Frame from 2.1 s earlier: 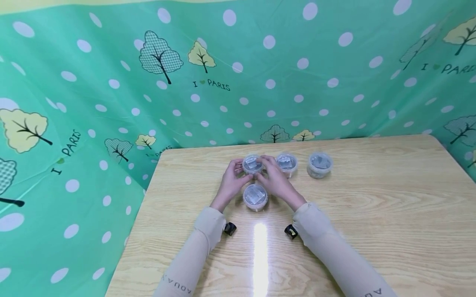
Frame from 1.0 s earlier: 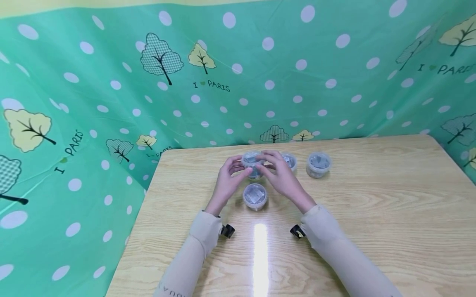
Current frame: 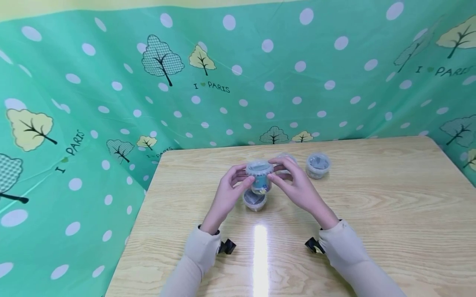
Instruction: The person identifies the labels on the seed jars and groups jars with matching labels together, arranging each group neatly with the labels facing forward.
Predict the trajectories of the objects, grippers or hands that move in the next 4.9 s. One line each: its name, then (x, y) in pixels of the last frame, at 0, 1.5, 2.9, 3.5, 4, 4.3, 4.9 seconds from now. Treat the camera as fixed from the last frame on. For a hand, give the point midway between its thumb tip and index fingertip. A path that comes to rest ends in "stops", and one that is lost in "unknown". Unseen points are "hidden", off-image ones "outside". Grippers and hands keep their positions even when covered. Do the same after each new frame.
left hand: (248, 172) (259, 178) stops

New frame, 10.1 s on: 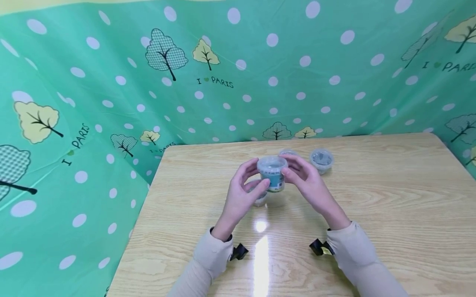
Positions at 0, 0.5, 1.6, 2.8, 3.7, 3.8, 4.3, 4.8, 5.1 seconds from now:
clear seed jar with blue label: (272, 173) (272, 172) (274, 172) (269, 169) (261, 164) (260, 163) (257, 161) stops
left hand: (261, 170) (262, 168) (262, 170) (257, 166) (250, 163) (250, 163) (247, 162) stops
right hand: (280, 163) (280, 162) (283, 163) (278, 162) (269, 159) (268, 158) (264, 158) (262, 160) (261, 161)

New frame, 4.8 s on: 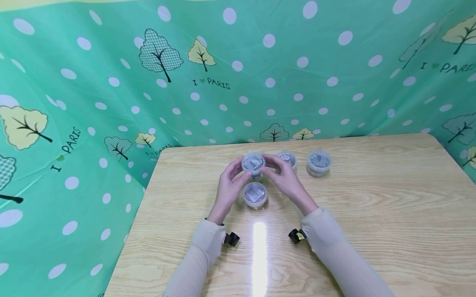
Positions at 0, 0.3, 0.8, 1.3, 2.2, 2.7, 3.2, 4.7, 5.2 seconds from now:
left hand: (244, 166) (243, 167) (241, 168) (242, 170) (240, 165) (244, 161) (254, 161) (279, 159) (283, 159)
right hand: (260, 162) (258, 163) (256, 166) (256, 168) (258, 161) (271, 155) (284, 152) (293, 157) (288, 161)

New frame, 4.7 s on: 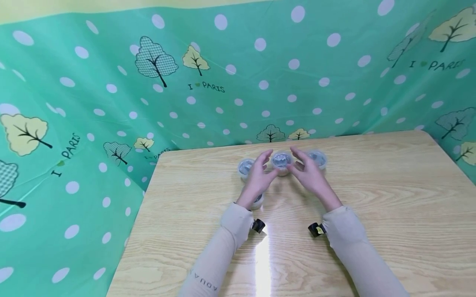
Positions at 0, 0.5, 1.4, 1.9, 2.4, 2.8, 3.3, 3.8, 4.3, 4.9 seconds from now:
clear seed jar with orange label: (281, 163) (281, 163) (282, 163) (281, 163) (280, 160) (279, 160) (277, 162) (276, 166) (275, 169) (275, 170)
left hand: (274, 159) (278, 159) (276, 161) (274, 159) (274, 155) (271, 154) (268, 156) (265, 159) stops
right hand: (288, 156) (283, 161) (282, 165) (281, 164) (281, 160) (281, 161) (281, 165) (283, 164) (282, 166) (279, 170)

